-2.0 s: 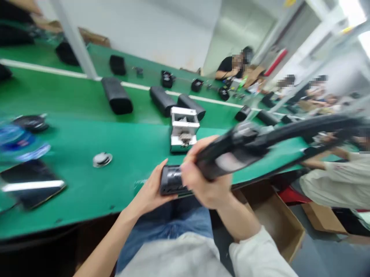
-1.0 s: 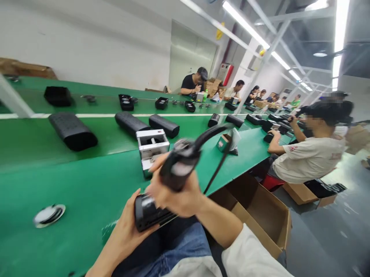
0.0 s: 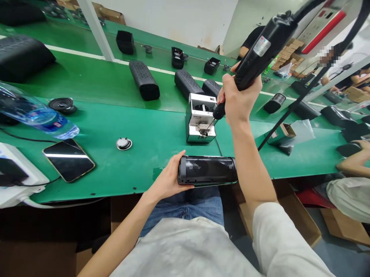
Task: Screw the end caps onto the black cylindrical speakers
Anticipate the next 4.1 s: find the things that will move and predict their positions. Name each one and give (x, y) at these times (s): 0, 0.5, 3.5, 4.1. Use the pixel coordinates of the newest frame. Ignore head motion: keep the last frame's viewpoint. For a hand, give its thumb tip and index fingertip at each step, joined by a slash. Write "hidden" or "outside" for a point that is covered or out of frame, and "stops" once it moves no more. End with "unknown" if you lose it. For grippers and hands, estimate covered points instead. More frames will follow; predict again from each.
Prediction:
black electric screwdriver: (254, 63) (267, 69) (292, 169) outside
left hand: (191, 185)/(185, 150) (192, 185)/(186, 149) (189, 175)/(180, 149) (190, 182)/(184, 151)
right hand: (224, 66)/(233, 72) (237, 67)/(246, 78) (262, 164)/(260, 165) (302, 80)/(321, 74)

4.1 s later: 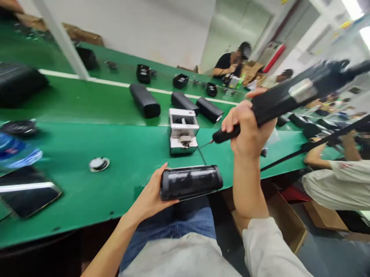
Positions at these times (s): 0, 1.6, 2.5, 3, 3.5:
black electric screwdriver: (280, 100) (307, 180) (282, 174) (347, 173) (233, 172)
black cylindrical speaker: (191, 182) (189, 182) (187, 184) (172, 187) (110, 108)
left hand: (174, 199)/(166, 167) (177, 197)/(164, 164) (169, 200)/(163, 169) (155, 201)/(144, 174) (115, 118)/(72, 111)
right hand: (236, 104)/(250, 99) (287, 163)/(309, 161) (248, 168)/(255, 170) (330, 167)/(321, 158) (239, 160)/(230, 160)

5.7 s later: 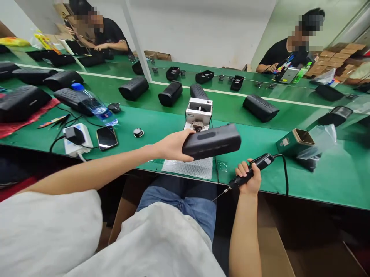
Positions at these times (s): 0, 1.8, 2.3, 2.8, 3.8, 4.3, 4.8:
black electric screwdriver: (251, 171) hidden (210, 63) (209, 63) (162, 67) (173, 94) (176, 61)
black cylindrical speaker: (212, 142) (197, 165) (200, 167) (199, 166) (195, 168) (195, 169) (201, 168)
left hand: (193, 157)/(198, 134) (179, 172)/(173, 143) (178, 175)/(174, 139) (179, 175)/(175, 139) (179, 172)/(178, 144) (180, 167)/(179, 147) (179, 172)/(179, 145)

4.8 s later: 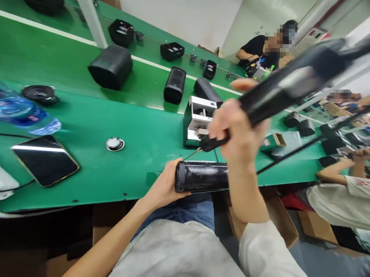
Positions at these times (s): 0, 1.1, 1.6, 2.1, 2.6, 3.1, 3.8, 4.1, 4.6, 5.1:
black electric screwdriver: (275, 91) (268, 113) (244, 132) (236, 141) (277, 82) (281, 89) (285, 101) (301, 127) (275, 135) (270, 136)
left hand: (188, 189)/(184, 158) (188, 191)/(185, 159) (191, 198)/(185, 161) (193, 200)/(186, 161) (188, 193)/(185, 158) (187, 192)/(185, 159) (187, 191)/(185, 158) (187, 190)/(184, 158) (187, 192)/(184, 159) (188, 194)/(185, 159)
right hand: (219, 97)/(229, 90) (251, 101)/(267, 94) (213, 130)/(227, 127) (218, 135)/(234, 131) (243, 84)/(255, 86) (245, 82)/(254, 90) (254, 95)/(267, 96) (284, 116)/(299, 111) (245, 131)/(259, 130) (239, 134)/(253, 133)

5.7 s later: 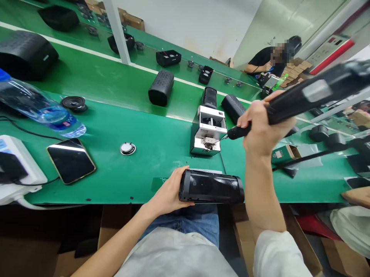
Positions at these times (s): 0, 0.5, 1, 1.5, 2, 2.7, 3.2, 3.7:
black electric screwdriver: (292, 102) (287, 105) (337, 152) (297, 157) (299, 150) (272, 98) (272, 111) (271, 229)
right hand: (254, 100)/(266, 103) (252, 107)/(263, 107) (312, 139)/(330, 137) (270, 151)/(284, 151) (270, 149)/(285, 146) (243, 98)/(254, 98) (241, 108)/(254, 107) (290, 253)/(328, 237)

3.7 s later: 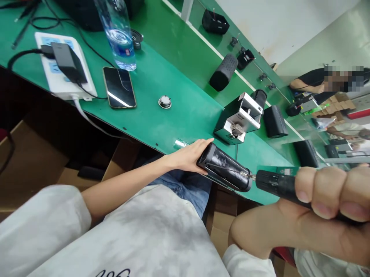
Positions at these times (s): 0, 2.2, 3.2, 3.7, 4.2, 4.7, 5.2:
black electric screwdriver: (318, 196) (351, 139) (348, 111) (349, 143) (352, 203) (311, 192) (303, 184)
right hand: outside/(363, 222) (365, 120)/outside (317, 94)/(325, 105) unknown

